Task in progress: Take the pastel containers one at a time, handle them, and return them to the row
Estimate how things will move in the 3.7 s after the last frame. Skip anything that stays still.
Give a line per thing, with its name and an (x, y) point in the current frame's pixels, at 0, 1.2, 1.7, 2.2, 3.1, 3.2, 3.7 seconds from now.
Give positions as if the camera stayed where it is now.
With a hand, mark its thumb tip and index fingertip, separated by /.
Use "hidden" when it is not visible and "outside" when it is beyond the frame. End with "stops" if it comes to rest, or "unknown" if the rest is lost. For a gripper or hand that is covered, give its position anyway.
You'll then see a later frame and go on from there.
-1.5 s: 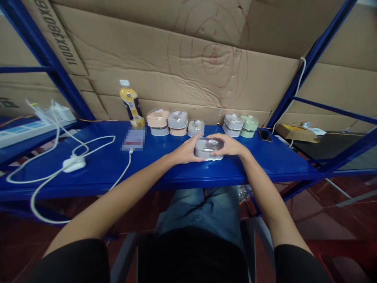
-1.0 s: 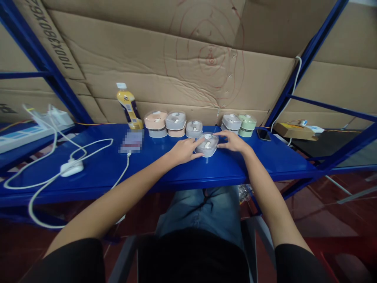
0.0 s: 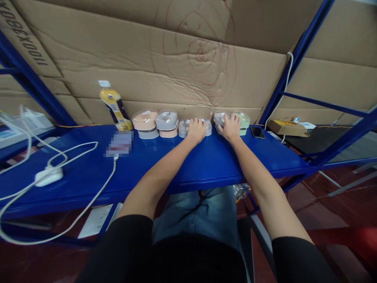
gray oval container: (223, 120) (194, 149) (197, 149) (182, 140) (198, 149) stops
clear plastic lid: (223, 117) (193, 144) (218, 127) (214, 138) (198, 144) stops
left hand: (205, 133)/(204, 124) (190, 157)/(190, 137) (194, 158)/(198, 149) (181, 144)/(179, 142) (198, 162)/(194, 132) (198, 162)/(195, 131) (197, 164)/(198, 138)
right hand: (219, 124)/(224, 116) (195, 157)/(192, 133) (210, 132)/(212, 124) (212, 144)/(215, 135) (196, 157)/(190, 139) (196, 158)/(190, 139) (200, 159)/(193, 141)

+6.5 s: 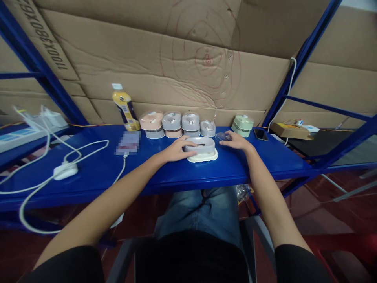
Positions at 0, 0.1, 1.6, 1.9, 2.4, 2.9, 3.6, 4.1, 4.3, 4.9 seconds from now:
gray oval container: (200, 145) (196, 142) (205, 151) (223, 142) (221, 130) stops
green oval container: (243, 123) (243, 123) (243, 123) (243, 123) (243, 123) (240, 122) (213, 130) (202, 151) (202, 152) (190, 141)
clear plastic lid: (223, 138) (223, 138) (205, 148) (225, 139) (222, 127) stops
clear plastic lid: (244, 119) (244, 119) (244, 119) (244, 119) (244, 119) (241, 119) (213, 126) (202, 147) (212, 136) (224, 136)
left hand: (197, 153)/(197, 148) (194, 150)/(194, 146) (201, 162)/(200, 137) (201, 157)/(199, 139) (201, 157)/(200, 139) (201, 157)/(200, 140) (199, 147)/(194, 128) (202, 163)/(200, 136) (202, 162)/(201, 138) (190, 146)/(190, 142)
right hand: (219, 143)/(222, 134) (221, 146)/(223, 135) (210, 162)/(205, 142) (224, 149)/(231, 139) (216, 136)/(229, 128) (239, 121)/(251, 115) (221, 135)/(220, 121) (203, 160)/(198, 139) (209, 145)/(208, 133) (219, 143)/(221, 135)

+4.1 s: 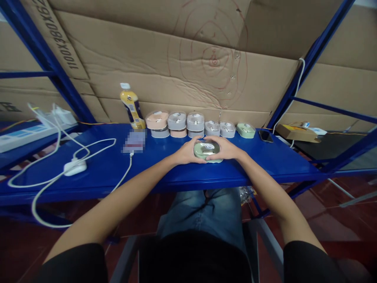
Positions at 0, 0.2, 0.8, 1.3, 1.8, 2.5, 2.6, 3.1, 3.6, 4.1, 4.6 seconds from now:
green oval container: (207, 151) (207, 152) (196, 141) (208, 150) (208, 150) (223, 124) (219, 119) (213, 122) stops
green oval container: (246, 130) (246, 130) (246, 130) (246, 130) (246, 130) (246, 130) (246, 130) (246, 130) (242, 130) (212, 138) (207, 150)
clear plastic lid: (207, 147) (217, 137) (229, 137) (211, 145) (208, 146) (224, 121) (220, 116) (213, 119) stops
clear plastic lid: (246, 127) (246, 127) (246, 127) (246, 127) (246, 127) (246, 127) (246, 127) (246, 127) (243, 127) (214, 133) (208, 144)
left hand: (206, 164)/(205, 136) (206, 162)/(206, 138) (195, 146)/(194, 142) (207, 162)/(205, 136) (208, 161)/(205, 134) (205, 152)/(202, 137) (204, 152)/(202, 139) (204, 153)/(202, 141) (204, 153)/(202, 141) (204, 150)/(201, 131) (205, 162)/(204, 137)
right hand: (207, 160)/(202, 140) (213, 145)/(213, 133) (224, 144)/(226, 136) (211, 155)/(206, 138) (207, 159)/(200, 141) (219, 131)/(228, 118) (215, 124)/(227, 115) (223, 115)/(229, 116) (241, 129)/(248, 125) (221, 141)/(219, 129) (209, 157)/(206, 137)

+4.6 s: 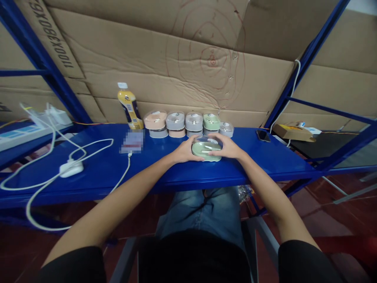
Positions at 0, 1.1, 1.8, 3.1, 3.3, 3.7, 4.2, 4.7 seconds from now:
green oval container: (207, 150) (204, 146) (209, 150) (242, 123) (232, 121) (225, 122) stops
clear plastic lid: (208, 144) (226, 135) (209, 146) (242, 120) (232, 118) (225, 119) stops
left hand: (204, 161)/(202, 137) (201, 153)/(199, 136) (206, 162)/(205, 135) (205, 158)/(204, 141) (205, 157)/(204, 141) (205, 157)/(205, 142) (200, 146)/(199, 136) (158, 117)/(148, 115)
right hand: (208, 157)/(205, 137) (218, 144)/(218, 131) (209, 158)/(202, 141) (236, 125)/(246, 121) (227, 123)/(237, 117) (227, 118)/(233, 119) (229, 117)/(231, 119) (232, 116)/(229, 122)

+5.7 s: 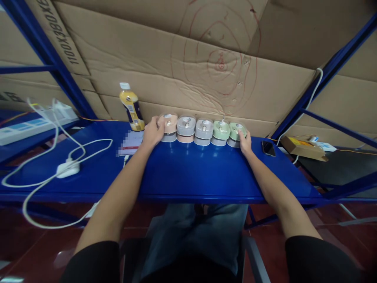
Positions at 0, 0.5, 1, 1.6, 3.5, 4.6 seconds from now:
green oval container: (237, 132) (236, 131) (250, 124) (196, 163) (176, 147) (200, 165)
clear plastic lid: (237, 129) (237, 128) (251, 122) (197, 159) (219, 153) (201, 160)
left hand: (162, 122)/(160, 119) (171, 125)/(160, 114) (199, 146)/(198, 141) (191, 166)/(191, 143) (178, 150)/(168, 137) (196, 171)/(195, 143)
right hand: (239, 130)/(241, 128) (229, 137)/(242, 124) (242, 128)/(257, 120) (200, 173)/(195, 147) (217, 160)/(217, 148) (199, 165)/(196, 145)

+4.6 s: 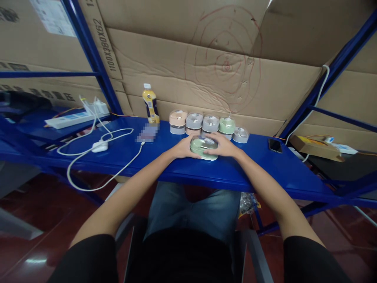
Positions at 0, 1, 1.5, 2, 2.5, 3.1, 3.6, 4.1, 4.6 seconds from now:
gray oval container: (240, 135) (240, 135) (240, 135) (240, 135) (238, 136) (240, 151) (202, 148) (201, 144) (194, 138)
green oval container: (204, 148) (203, 149) (242, 155) (254, 137) stops
clear plastic lid: (241, 132) (241, 132) (241, 132) (241, 132) (239, 133) (240, 147) (201, 143) (224, 137) (225, 137)
clear plastic lid: (205, 143) (204, 146) (243, 152) (255, 134) stops
left hand: (201, 159)/(202, 135) (201, 162)/(201, 134) (201, 154)/(200, 139) (201, 152)/(200, 141) (201, 151)/(200, 142) (202, 154)/(200, 140) (200, 158)/(201, 135) (199, 149)/(199, 145) (194, 144)/(193, 136)
right hand: (204, 153)/(202, 136) (200, 157)/(201, 139) (240, 161)/(249, 147) (249, 142)/(261, 136) (243, 143)/(239, 131) (232, 149)/(239, 141) (200, 150)/(201, 136) (219, 143)/(221, 135) (219, 144)/(221, 133)

